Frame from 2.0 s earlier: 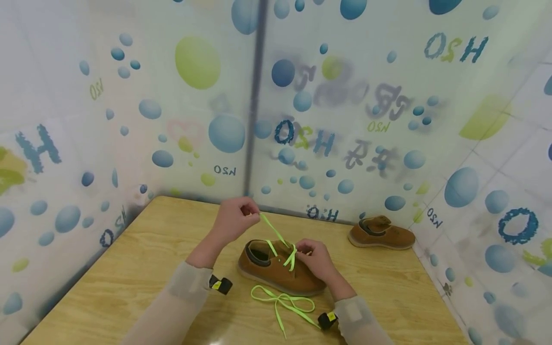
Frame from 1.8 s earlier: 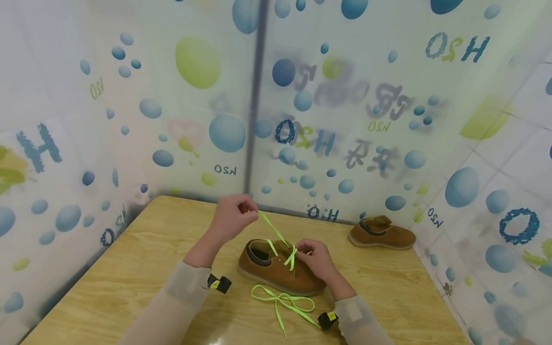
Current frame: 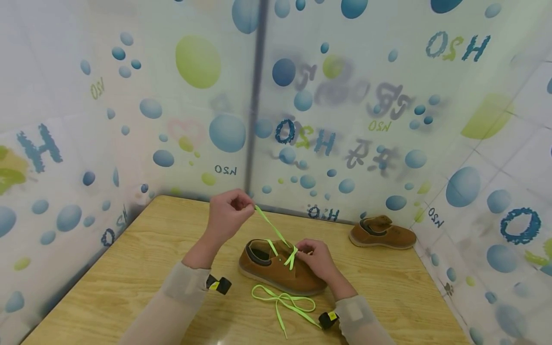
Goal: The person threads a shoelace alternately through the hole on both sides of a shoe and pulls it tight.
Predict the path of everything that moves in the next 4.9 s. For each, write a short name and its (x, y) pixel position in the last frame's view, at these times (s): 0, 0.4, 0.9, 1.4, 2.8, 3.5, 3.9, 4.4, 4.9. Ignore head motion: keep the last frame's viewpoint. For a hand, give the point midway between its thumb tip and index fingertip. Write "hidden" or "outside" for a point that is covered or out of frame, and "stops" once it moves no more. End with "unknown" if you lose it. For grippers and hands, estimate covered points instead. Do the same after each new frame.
neon green shoelace: (289, 250) (290, 250) (289, 250) (290, 251) (275, 252) (276, 254) (279, 254) stops
left hand: (247, 206) (247, 205) (246, 205) (244, 203) (255, 209) (270, 230) (272, 247) (272, 255) (272, 257)
right hand: (290, 252) (290, 252) (290, 252) (290, 251) (278, 258) stops

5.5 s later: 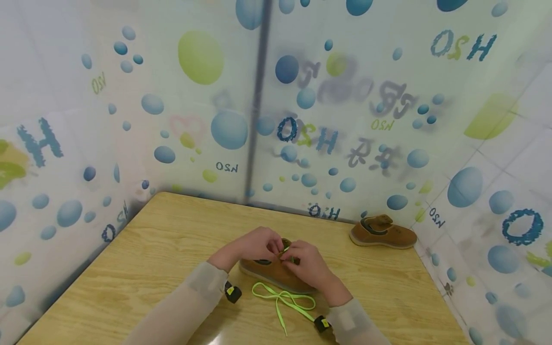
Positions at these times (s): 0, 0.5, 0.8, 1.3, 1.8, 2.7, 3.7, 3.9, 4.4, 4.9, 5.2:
brown suede shoe: (283, 270) (283, 269) (283, 269) (283, 268) (284, 268) hidden (282, 259) stops
right hand: (276, 262) (278, 259) (281, 255) (291, 249) (310, 237) (316, 237) (313, 240) (306, 248) (273, 277) (261, 292) (257, 297)

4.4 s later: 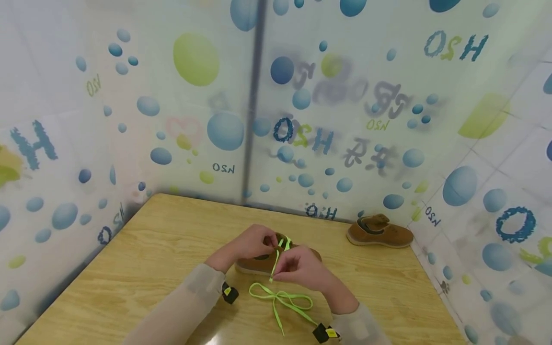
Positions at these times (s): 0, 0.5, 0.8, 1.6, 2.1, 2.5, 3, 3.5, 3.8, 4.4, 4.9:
left hand: (270, 249) (270, 249) (270, 250) (256, 228) (259, 233) (260, 227) (262, 219) (262, 217) (270, 238) (273, 243) (273, 247)
right hand: (270, 278) (257, 292) (254, 297) (287, 249) (287, 241) (283, 242) (280, 248) stops

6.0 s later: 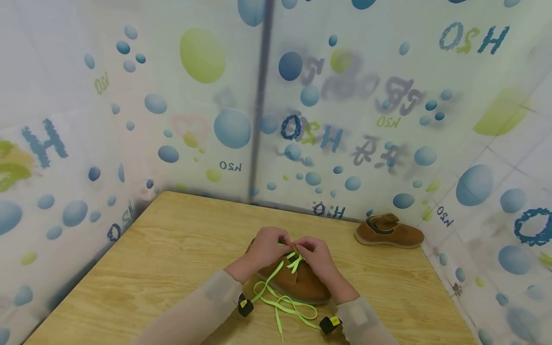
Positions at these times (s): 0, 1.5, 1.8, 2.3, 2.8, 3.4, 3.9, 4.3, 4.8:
left hand: (288, 248) (273, 244) (274, 244) (274, 243) (277, 237) (273, 242) stops
right hand: (289, 245) (303, 237) (304, 237) (307, 235) (307, 235) (318, 229) (329, 225) (334, 224) (333, 227)

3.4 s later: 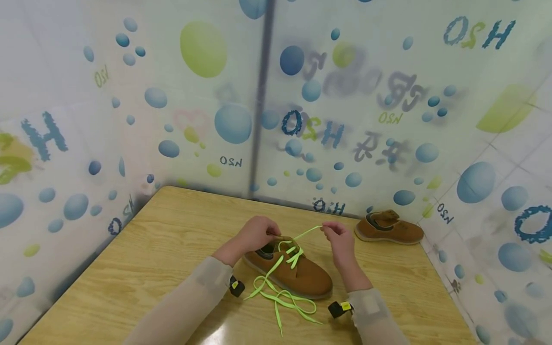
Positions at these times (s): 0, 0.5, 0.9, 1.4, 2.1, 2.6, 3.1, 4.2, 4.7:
brown suede shoe: (287, 270) (288, 270) (288, 270) (288, 269) (288, 269) (288, 269) (288, 263) (246, 229) (223, 219)
neon green shoelace: (292, 252) (292, 252) (293, 252) (293, 252) (292, 253) (293, 254) (291, 249) (249, 216) (227, 206)
left hand: (273, 238) (273, 238) (273, 238) (273, 238) (273, 236) (263, 247) (260, 244) (218, 213) (195, 204)
right hand: (318, 226) (329, 222) (334, 220) (333, 223) (320, 248) (315, 272) (312, 271) (274, 240) (252, 229)

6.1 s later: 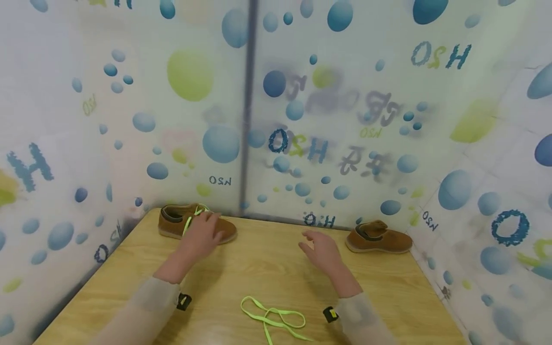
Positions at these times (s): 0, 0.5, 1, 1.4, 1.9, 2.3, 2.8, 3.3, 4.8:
left hand: (215, 222) (243, 245) (248, 255) (252, 258) (253, 258) stops
right hand: (295, 238) (323, 251) (322, 253) (314, 257) (314, 258) (313, 257) (314, 258) (314, 258) (325, 253)

